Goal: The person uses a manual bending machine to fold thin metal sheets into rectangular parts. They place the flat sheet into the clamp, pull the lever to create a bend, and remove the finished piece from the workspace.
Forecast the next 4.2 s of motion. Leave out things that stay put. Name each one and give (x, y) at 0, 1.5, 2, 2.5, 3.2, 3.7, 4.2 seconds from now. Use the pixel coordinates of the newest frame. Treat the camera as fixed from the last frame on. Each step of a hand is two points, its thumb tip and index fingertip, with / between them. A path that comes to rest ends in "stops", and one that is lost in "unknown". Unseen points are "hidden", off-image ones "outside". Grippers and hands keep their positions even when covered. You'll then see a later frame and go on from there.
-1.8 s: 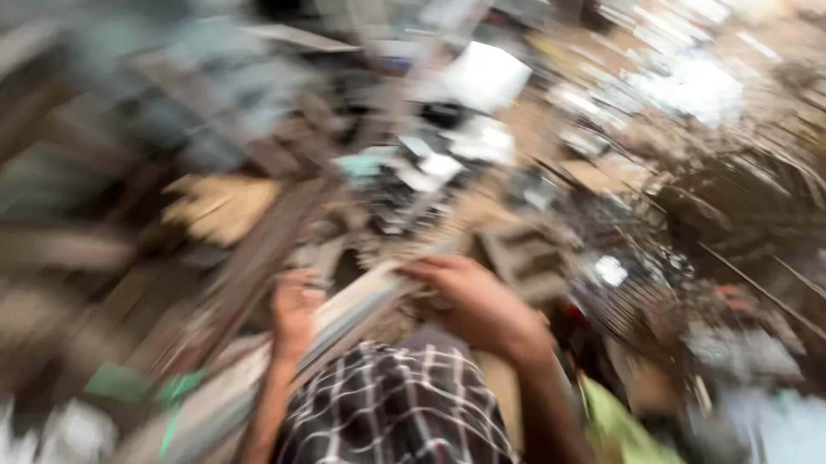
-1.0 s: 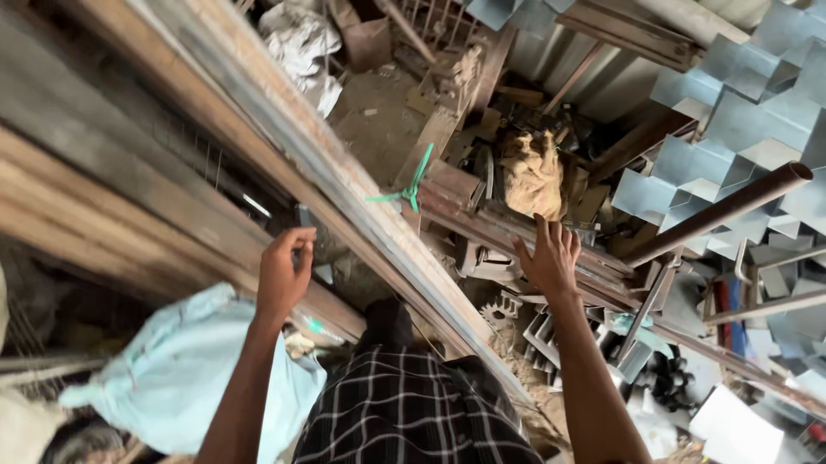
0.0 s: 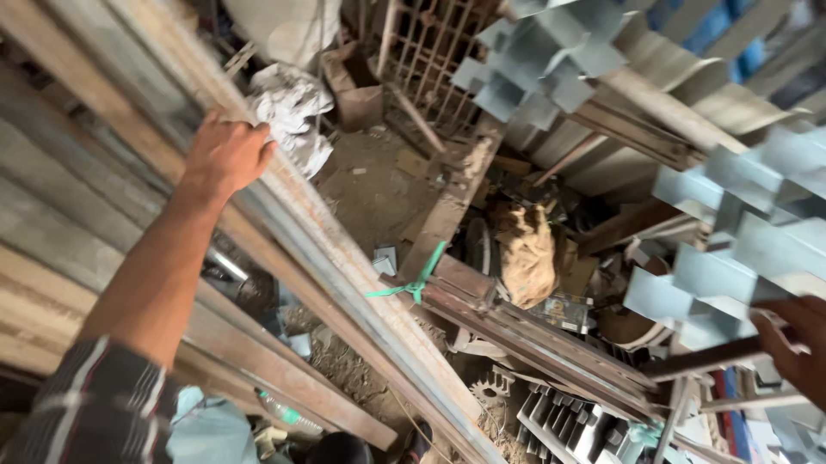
left hand: (267, 145)/(257, 135) (283, 222)/(279, 185) (279, 251)/(280, 230) (264, 255)/(258, 219) (352, 153)/(358, 131) (443, 45)/(449, 36) (468, 30)/(475, 34)
right hand: (721, 309)/(733, 303) (670, 310)/(673, 302) (514, 334)/(514, 332) (505, 325)/(503, 320) (683, 217)/(676, 208) (739, 108)/(746, 115) (725, 122)/(743, 136)

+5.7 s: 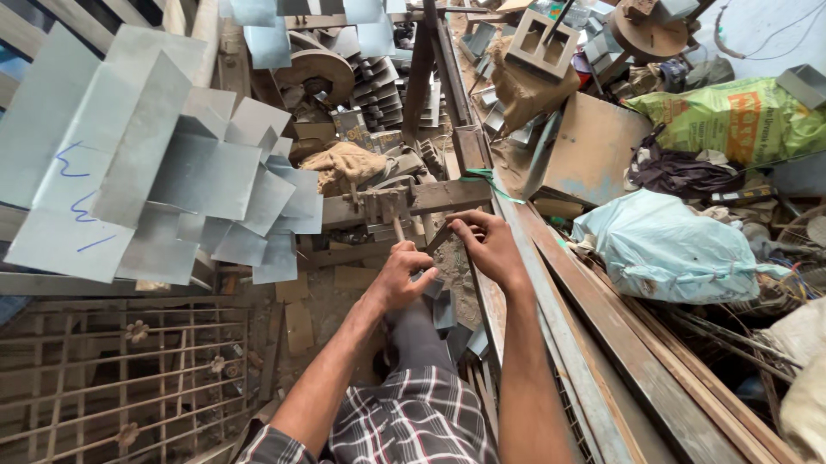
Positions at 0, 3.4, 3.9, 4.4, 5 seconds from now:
rusty steel handle pipe: (427, 28) outside outside outside outside
right hand: (454, 223)/(450, 220) outside outside outside outside

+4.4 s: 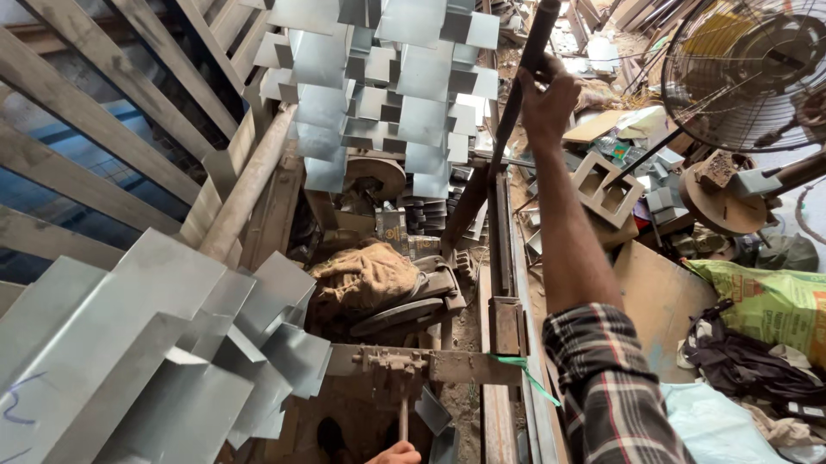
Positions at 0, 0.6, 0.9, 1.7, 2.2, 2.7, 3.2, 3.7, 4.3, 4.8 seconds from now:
rusty steel handle pipe: (523, 84) (601, 195) (528, 461) outside outside outside (432, 357) (374, 298) (441, 331) (413, 318)
bending machine's hinged lever arm: (404, 416) (404, 460) outside outside outside outside outside hidden hidden hidden
left hand: outside outside outside/(398, 451) outside outside outside (451, 369)/(425, 332) (405, 297)/(373, 269) (441, 353)/(441, 337) (412, 346)/(411, 325)
right hand: (523, 69)/(535, 53) (626, 195)/(691, 183) (521, 449)/(544, 441) outside outside outside outside outside outside outside/(72, 451)

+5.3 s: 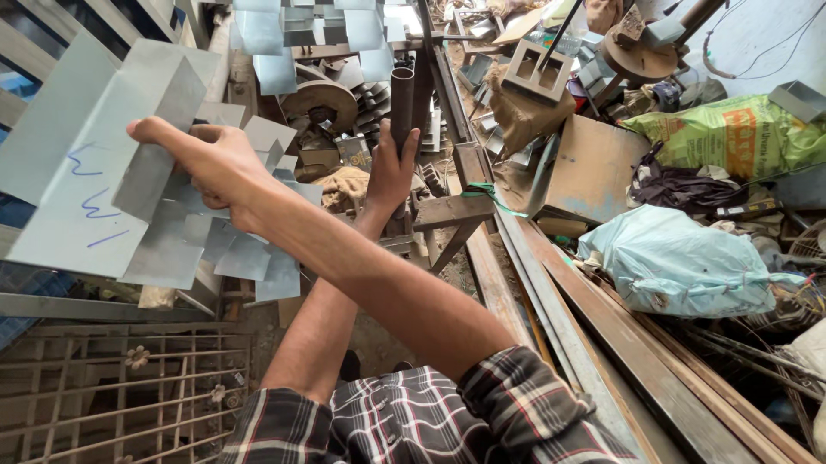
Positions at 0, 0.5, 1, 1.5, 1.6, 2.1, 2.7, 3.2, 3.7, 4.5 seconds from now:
rusty steel handle pipe: (401, 122) (383, 81) (400, 118) (389, 109) (386, 109) (391, 107) (388, 112) (389, 111) (389, 111) (391, 147)
flanged metal sheet with blue writing: (110, 155) (441, 95) (448, 288) (410, 290) (406, 287) (405, 276) (396, 272) (397, 272) (394, 273) (383, 278)
bending machine's hinged lever arm: hidden hidden (400, 213) (393, 206) (390, 205) (393, 205) (392, 210) (393, 208) (389, 205) (381, 227)
left hand: (416, 137)/(387, 121) (400, 116)/(384, 107) (411, 55)/(408, 67) (402, 45)/(397, 56) (398, 44)/(394, 55) (405, 46)/(399, 57) (399, 51)/(395, 59) (402, 50)/(397, 60) (405, 59)/(399, 65) (420, 137)/(407, 140)
right hand: (139, 128)/(163, 165) (500, 93)/(482, 86) (467, 273)/(468, 272) (428, 278)/(425, 272) (425, 275)/(422, 268) (420, 262)/(417, 258) (411, 254)/(407, 251) (413, 253)/(408, 250) (413, 267)/(413, 262) (453, 102)/(445, 110)

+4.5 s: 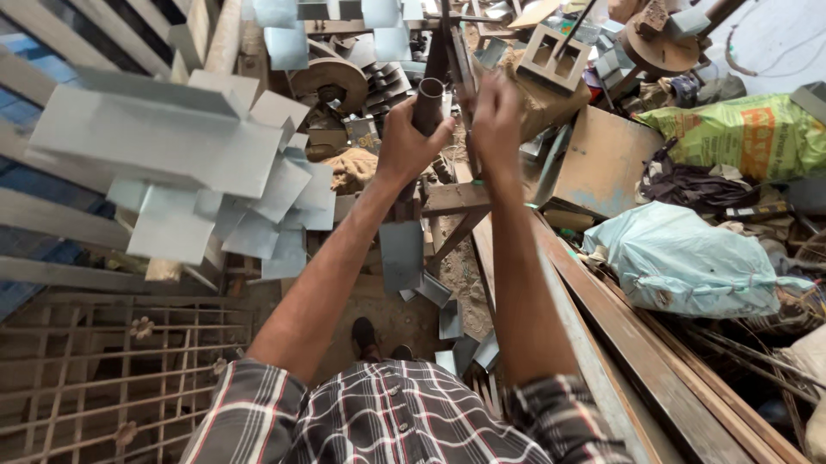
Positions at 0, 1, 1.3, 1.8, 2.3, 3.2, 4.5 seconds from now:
rusty steel handle pipe: (421, 129) (405, 246) (402, 239) (419, 250) (444, 196) (428, 95) (421, 94)
flanged metal sheet with blue writing: (401, 255) (401, 255) (401, 255) (399, 254) (407, 275) (413, 248) (445, 282)
bending machine's hinged lever arm: (404, 210) (370, 221) (364, 199) (378, 208) (396, 199) (413, 194) (408, 193)
left hand: (452, 121)/(438, 123) (442, 253)/(435, 251) (438, 269)/(436, 258) (454, 274)/(439, 259) (466, 185)/(452, 198) (450, 51)/(445, 71) (443, 53)/(440, 74)
right hand: (488, 87)/(477, 94) (417, 228)/(424, 188) (416, 243)/(422, 201) (443, 255)/(442, 247) (432, 259)/(433, 255) (382, 251)/(416, 225) (473, 277)/(460, 269)

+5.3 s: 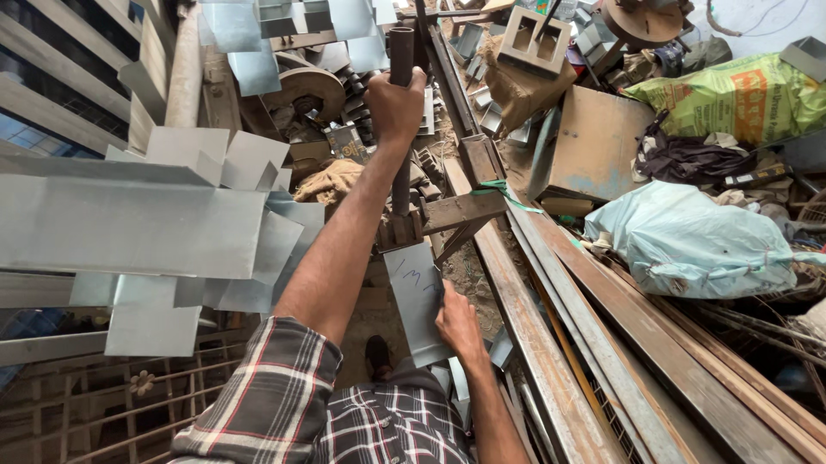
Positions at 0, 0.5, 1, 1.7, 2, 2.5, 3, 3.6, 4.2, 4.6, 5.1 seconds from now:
rusty steel handle pipe: (401, 120) (399, 117) (397, 119) (400, 119) (401, 118) (422, 144) (421, 166) (420, 228) (432, 315) (426, 296) (429, 229)
flanged metal sheet with blue writing: (418, 303) (416, 301) (409, 292) (411, 287) (410, 287) (409, 283) (402, 302) (402, 302) (402, 302) (389, 283) (394, 278)
bending machine's hinged lever arm: (401, 228) (400, 227) (400, 228) (403, 226) (403, 226) hidden hidden hidden (385, 270) (380, 259) (374, 245)
left hand: (417, 69)/(417, 89) (416, 67)/(417, 92) (412, 71)/(415, 91) (417, 70)/(418, 92) (417, 70)/(418, 91) (443, 124)/(438, 148) (455, 155)/(436, 174) (444, 229)/(442, 221) (465, 315)/(452, 316) (464, 298)/(439, 306) (457, 224)/(444, 238)
right hand: (451, 304)/(442, 284) (443, 304)/(437, 280) (436, 290)/(432, 260) (435, 279)/(432, 252) (436, 279)/(432, 253) (432, 279)/(428, 258) (499, 124)/(480, 115) (425, 192)/(417, 218) (507, 311)/(497, 291) (402, 322)/(396, 294) (406, 320)/(394, 301)

